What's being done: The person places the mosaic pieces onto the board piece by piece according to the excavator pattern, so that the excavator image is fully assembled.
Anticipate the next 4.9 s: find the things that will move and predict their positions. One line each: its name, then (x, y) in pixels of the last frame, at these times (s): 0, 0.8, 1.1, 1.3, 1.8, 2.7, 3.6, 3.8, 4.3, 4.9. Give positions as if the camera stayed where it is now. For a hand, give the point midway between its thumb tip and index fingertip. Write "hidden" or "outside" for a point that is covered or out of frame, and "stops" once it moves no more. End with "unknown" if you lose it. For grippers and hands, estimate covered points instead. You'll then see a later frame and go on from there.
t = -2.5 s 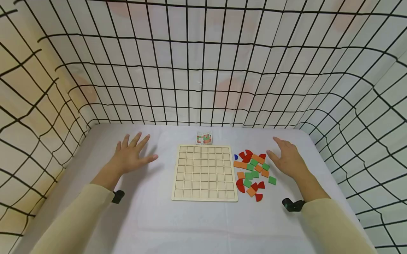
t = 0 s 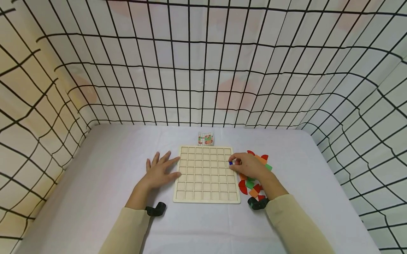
orange square tile: (242, 177) (242, 177) (242, 177) (242, 177) (242, 177) (243, 175) (234, 172) (231, 171) stops
right hand: (232, 164) (232, 165) (232, 165) (232, 165) (237, 165) (247, 176) (238, 173) stops

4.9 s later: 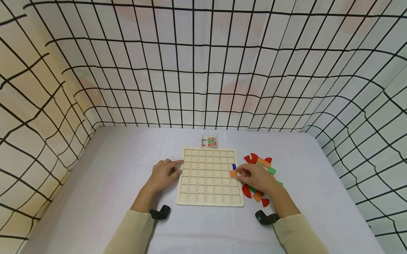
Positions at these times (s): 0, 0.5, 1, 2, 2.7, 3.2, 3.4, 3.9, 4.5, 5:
red quarter-circle tile: (245, 187) (245, 187) (245, 181) (240, 181) (234, 181) stops
right hand: (239, 176) (248, 187) (249, 184) (240, 183) (239, 184) (239, 185) (239, 184) (244, 186) (250, 193) (250, 190)

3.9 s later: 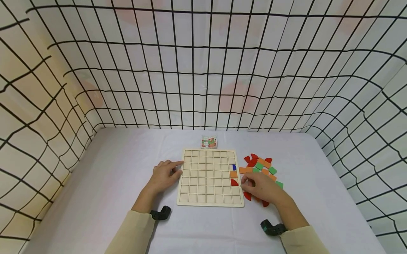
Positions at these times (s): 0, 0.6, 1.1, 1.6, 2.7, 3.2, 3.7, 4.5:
red quarter-circle tile: (247, 196) (248, 193) (249, 189) (249, 188) (236, 189) stops
right hand: (244, 186) (250, 193) (251, 190) (250, 190) (239, 191) (242, 189) (241, 189) (248, 185)

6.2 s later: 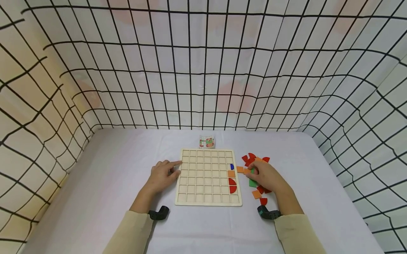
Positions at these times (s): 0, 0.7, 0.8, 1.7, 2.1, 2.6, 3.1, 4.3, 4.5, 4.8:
orange square tile: (247, 171) (226, 184) (225, 186) stops
orange square tile: (240, 169) (240, 169) (240, 169) (240, 169) (240, 169) (240, 169) (240, 169) (226, 179) stops
right hand: (249, 173) (230, 186) (228, 188) (227, 191) (228, 187) (242, 170) (244, 170) (228, 180) stops

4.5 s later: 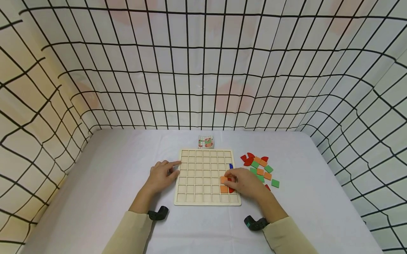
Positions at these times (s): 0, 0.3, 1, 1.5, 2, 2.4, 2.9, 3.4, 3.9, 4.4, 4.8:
green square tile: (253, 170) (253, 170) (253, 170) (253, 170) (253, 170) (253, 170) (253, 171) (253, 171) (237, 170) (224, 173) (222, 174)
right hand: (226, 182) (226, 182) (225, 183) (229, 180) (247, 171) (255, 172) (257, 172) (255, 173) (239, 172) (227, 175) (224, 174)

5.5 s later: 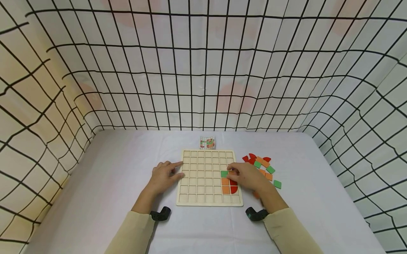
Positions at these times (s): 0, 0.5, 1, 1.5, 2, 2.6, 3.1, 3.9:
green square tile: (258, 164) (258, 164) (257, 164) (256, 165) (255, 167) (246, 166) (225, 168) (224, 167)
right hand: (230, 174) (254, 167) (261, 166) (260, 167) (257, 169) (249, 168) (228, 170) (227, 167)

